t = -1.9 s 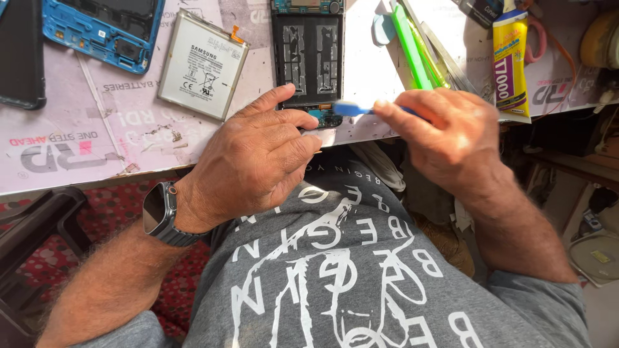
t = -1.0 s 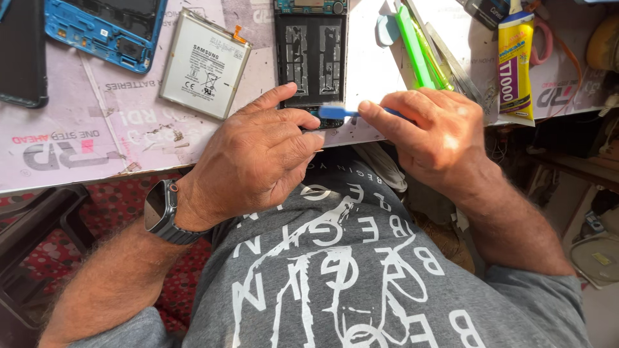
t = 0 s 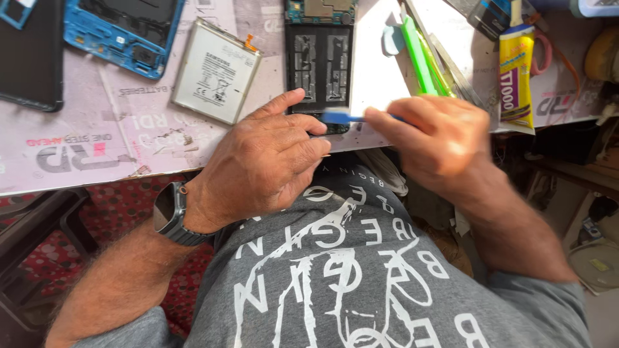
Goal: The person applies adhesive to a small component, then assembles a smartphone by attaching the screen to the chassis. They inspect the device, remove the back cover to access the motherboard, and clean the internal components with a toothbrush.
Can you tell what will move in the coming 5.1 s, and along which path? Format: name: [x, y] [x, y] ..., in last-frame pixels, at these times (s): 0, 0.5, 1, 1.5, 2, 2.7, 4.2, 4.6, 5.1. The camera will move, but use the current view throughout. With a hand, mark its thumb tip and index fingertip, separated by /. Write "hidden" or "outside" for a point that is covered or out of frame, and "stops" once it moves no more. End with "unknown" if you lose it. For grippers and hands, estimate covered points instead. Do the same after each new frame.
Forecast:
blue toothbrush: [377, 118] [398, 116] [398, 120] [397, 115] [397, 117] [387, 113] [377, 112] [374, 114] [387, 113]
right hand: [392, 116]/[364, 103] [400, 115]/[382, 109] [405, 125]/[382, 112] [402, 117]/[380, 108] [405, 117]/[383, 112] [401, 116]/[376, 102] [400, 118]/[374, 104] [398, 119]/[374, 102] [406, 120]/[383, 111]

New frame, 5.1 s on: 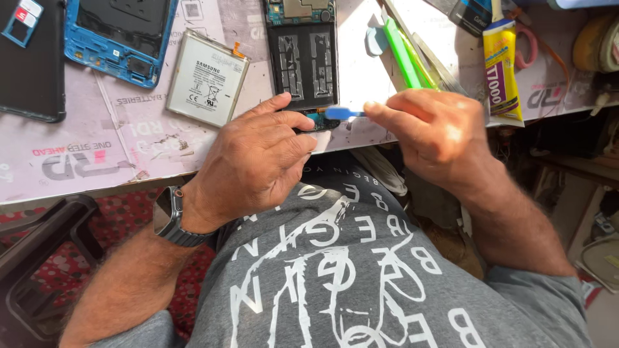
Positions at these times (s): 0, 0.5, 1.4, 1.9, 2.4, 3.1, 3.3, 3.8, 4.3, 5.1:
blue toothbrush: [377, 113] [379, 112] [373, 114] [368, 106] [375, 106] [363, 110] [379, 108] [379, 107] [358, 106] [380, 107]
right hand: [396, 119]/[373, 111] [393, 113]/[371, 105] [394, 109]/[373, 102] [393, 113]/[368, 101] [390, 111]/[362, 98] [386, 110]/[363, 101] [388, 106]/[362, 98] [388, 113]/[364, 98] [389, 108]/[359, 97] [391, 110]/[368, 98]

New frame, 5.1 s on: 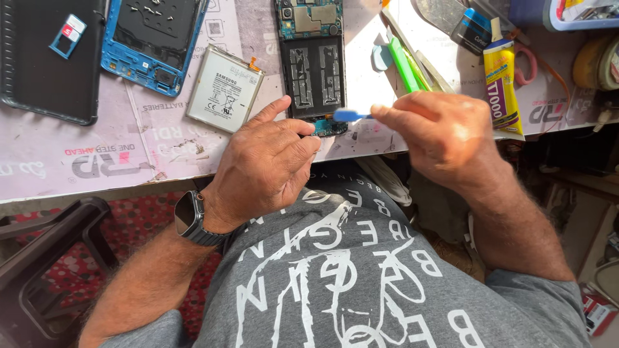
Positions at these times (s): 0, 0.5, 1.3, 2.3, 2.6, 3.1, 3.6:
blue toothbrush: [383, 116] [382, 114] outside outside [440, 45] [383, 69] [379, 79]
right hand: [394, 119]/[371, 108] [396, 123]/[367, 107] outside outside [444, 71]/[446, 21] [392, 91]/[376, 60] [395, 102]/[371, 71]

